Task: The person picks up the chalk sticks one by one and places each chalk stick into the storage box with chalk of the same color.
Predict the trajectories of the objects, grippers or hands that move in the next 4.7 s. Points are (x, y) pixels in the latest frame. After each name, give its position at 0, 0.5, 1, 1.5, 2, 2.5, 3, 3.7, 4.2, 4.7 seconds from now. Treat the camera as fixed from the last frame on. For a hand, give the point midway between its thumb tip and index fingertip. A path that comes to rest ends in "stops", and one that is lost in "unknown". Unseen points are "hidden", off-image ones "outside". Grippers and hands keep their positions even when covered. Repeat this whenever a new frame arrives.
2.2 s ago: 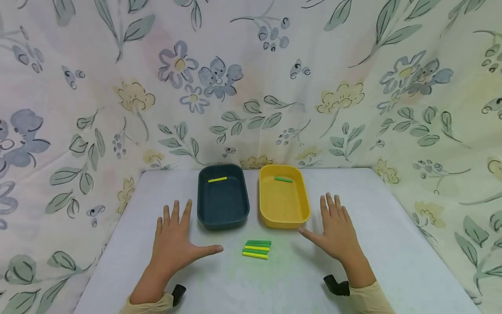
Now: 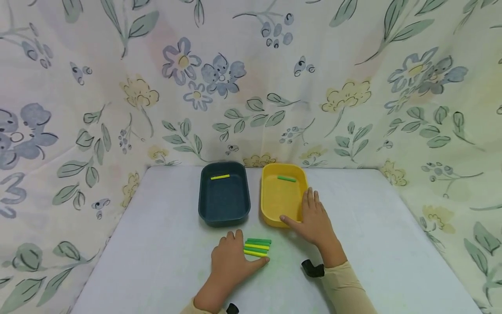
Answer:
yellow chalk stick: (256, 254) (256, 253) (256, 254) (252, 255) (250, 255) (252, 248) (259, 231) (258, 225) (251, 239) (245, 254)
left hand: (253, 249) (257, 249) (256, 249) (252, 250) (250, 250) (253, 247) (261, 233) (261, 226) (254, 240) (247, 252)

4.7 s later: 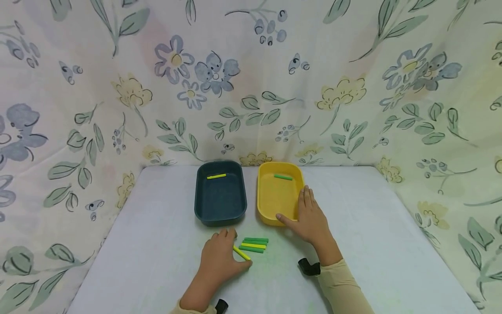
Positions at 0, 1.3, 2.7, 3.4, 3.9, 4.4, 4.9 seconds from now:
green chalk stick: (256, 240) (263, 241) (266, 230) (270, 213) (294, 204) stops
left hand: (243, 252) (261, 238) (266, 227) (266, 215) (265, 209) (263, 222) (253, 239)

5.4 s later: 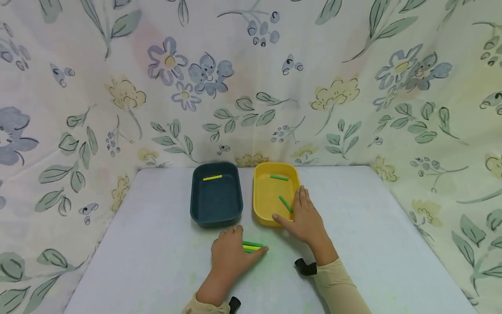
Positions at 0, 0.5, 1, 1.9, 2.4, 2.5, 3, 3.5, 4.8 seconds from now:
green chalk stick: (253, 244) (256, 245) (258, 246) (259, 233) (259, 226) (259, 224) (261, 213) (267, 212) (285, 207)
left hand: (252, 240) (255, 239) (255, 239) (262, 232) (263, 226) (263, 224) (264, 213) (266, 210) (250, 246)

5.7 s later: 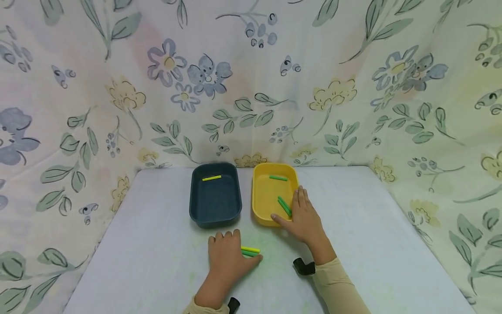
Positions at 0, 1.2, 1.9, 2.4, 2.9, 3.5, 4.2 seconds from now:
green chalk stick: (249, 254) (248, 253) (252, 243) (253, 237) (254, 233) (255, 227) (257, 221)
left hand: (249, 249) (248, 245) (253, 241) (255, 236) (256, 233) (258, 228) (260, 222)

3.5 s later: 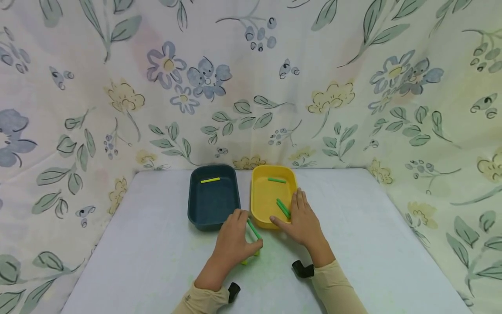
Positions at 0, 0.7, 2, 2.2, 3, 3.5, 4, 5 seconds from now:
green chalk stick: (254, 229) (256, 224) (259, 217) (259, 214) (261, 213) (261, 216) (281, 211) (281, 211)
left hand: (257, 230) (259, 224) (262, 217) (262, 216) (263, 214) (264, 213) (259, 214) (248, 211)

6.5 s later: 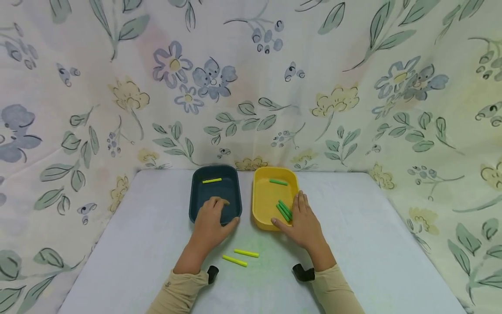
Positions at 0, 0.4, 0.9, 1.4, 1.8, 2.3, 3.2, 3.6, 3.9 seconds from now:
left hand: (233, 213) (230, 214) (224, 213) (217, 213) (214, 212) (211, 208) stops

